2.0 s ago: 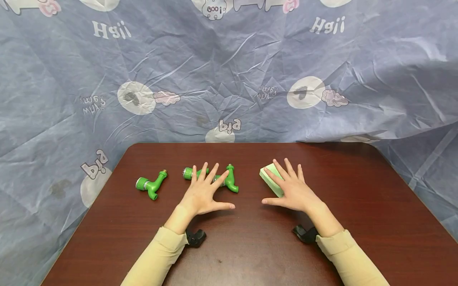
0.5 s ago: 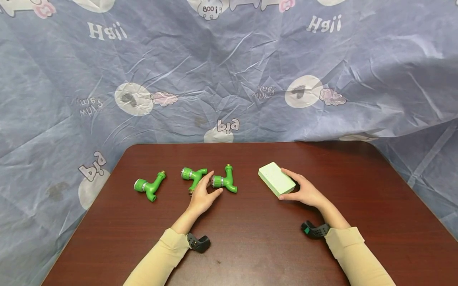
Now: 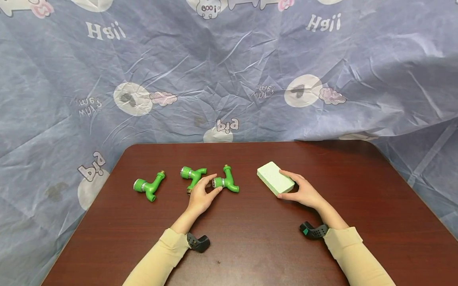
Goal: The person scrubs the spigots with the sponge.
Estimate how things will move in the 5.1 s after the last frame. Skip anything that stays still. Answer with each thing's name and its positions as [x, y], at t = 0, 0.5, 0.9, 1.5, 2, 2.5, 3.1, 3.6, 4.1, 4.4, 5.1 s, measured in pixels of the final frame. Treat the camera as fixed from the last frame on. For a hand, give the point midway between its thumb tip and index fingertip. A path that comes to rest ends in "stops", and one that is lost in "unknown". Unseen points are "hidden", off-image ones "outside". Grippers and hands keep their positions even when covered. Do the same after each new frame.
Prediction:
pale green sponge: [276, 179] [273, 175] [264, 176] [245, 190] [247, 187] [257, 178] [256, 180] [256, 181] [255, 182] stops
left hand: [224, 181] [226, 184] [229, 187] [231, 188] [231, 188] [231, 188] [228, 185] [226, 183] [226, 180] [226, 182] [229, 184]
right hand: [285, 183] [282, 179] [275, 181] [258, 196] [259, 193] [266, 184] [267, 187] [265, 188] stops

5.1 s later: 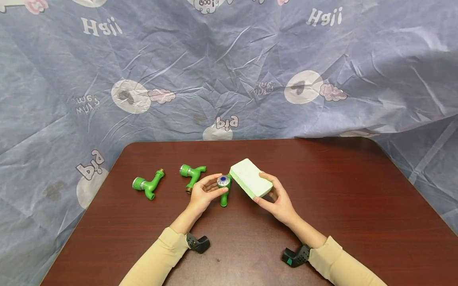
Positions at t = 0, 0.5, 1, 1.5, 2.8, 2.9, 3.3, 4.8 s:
green spigot: [225, 186] [222, 185] [223, 196] [225, 178] [232, 163] stops
pale green sponge: [251, 179] [246, 183] [242, 186] [246, 167] [262, 152] [260, 153] [256, 156] [260, 158]
left hand: [228, 183] [228, 183] [230, 184] [230, 174] [238, 161] [237, 160] [238, 160] [235, 158]
right hand: [263, 187] [259, 192] [255, 195] [260, 175] [272, 158] [271, 158] [268, 161] [271, 163]

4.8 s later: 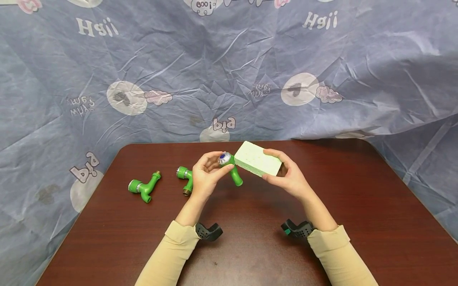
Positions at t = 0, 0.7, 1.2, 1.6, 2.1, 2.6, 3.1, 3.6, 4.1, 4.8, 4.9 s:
pale green sponge: [258, 160] [259, 158] [259, 157] [259, 157] [255, 155] [253, 156] [252, 156] [271, 146] [265, 150] stops
right hand: [269, 165] [270, 164] [270, 163] [270, 163] [266, 162] [265, 162] [264, 164] [281, 151] [274, 157] stops

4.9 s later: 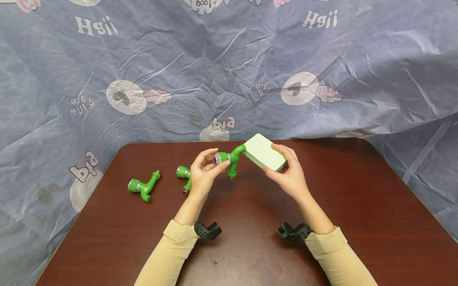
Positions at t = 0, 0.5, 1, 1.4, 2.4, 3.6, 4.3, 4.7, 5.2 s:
pale green sponge: [265, 153] [267, 153] [270, 148] [252, 156] [264, 148] [256, 155] [252, 159] [253, 155] [266, 147]
left hand: [228, 157] [231, 159] [231, 161] [233, 161] [229, 160] [236, 161] [236, 165] [234, 163] [232, 162]
right hand: [274, 158] [275, 156] [279, 153] [266, 163] [274, 155] [267, 159] [264, 163] [264, 160] [276, 152]

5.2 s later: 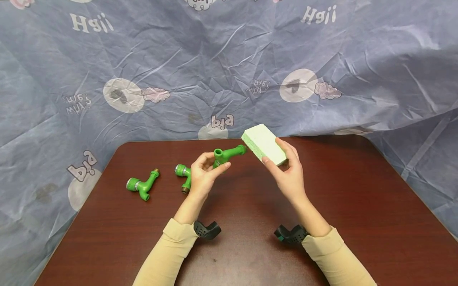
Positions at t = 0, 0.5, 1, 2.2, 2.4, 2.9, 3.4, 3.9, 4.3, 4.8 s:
green spigot: [225, 155] [224, 153] [222, 151] [225, 147] [224, 146] [221, 145] [228, 145] [231, 145] [234, 144] [229, 144]
pale green sponge: [264, 145] [263, 148] [263, 152] [256, 160] [257, 159] [254, 159] [249, 165] stops
left hand: [230, 160] [229, 158] [227, 156] [229, 157] [226, 155] [220, 152] [225, 153] [228, 157] [230, 157] [227, 154]
right hand: [274, 150] [272, 151] [272, 154] [265, 159] [267, 159] [266, 159] [262, 169] stops

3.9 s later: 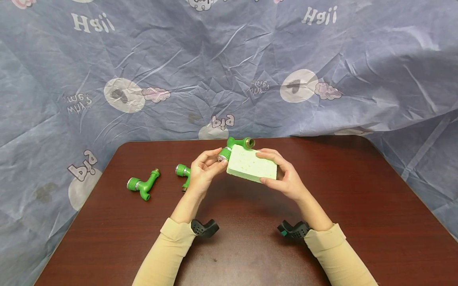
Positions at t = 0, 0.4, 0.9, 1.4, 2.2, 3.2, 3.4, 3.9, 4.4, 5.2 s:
green spigot: [232, 145] [234, 144] [229, 144] [225, 154] [228, 153] [228, 157] [228, 158] [234, 171] [233, 170] [228, 169]
pale green sponge: [252, 164] [250, 163] [253, 165] [252, 158] [256, 150] [253, 155] [254, 155] [252, 154] [254, 153] [259, 153]
left hand: [229, 157] [231, 157] [227, 154] [228, 154] [229, 155] [230, 154] [229, 154] [237, 161] [238, 163] [231, 159]
right hand: [264, 168] [263, 168] [264, 169] [265, 165] [267, 158] [264, 160] [265, 159] [265, 158] [266, 158] [270, 157]

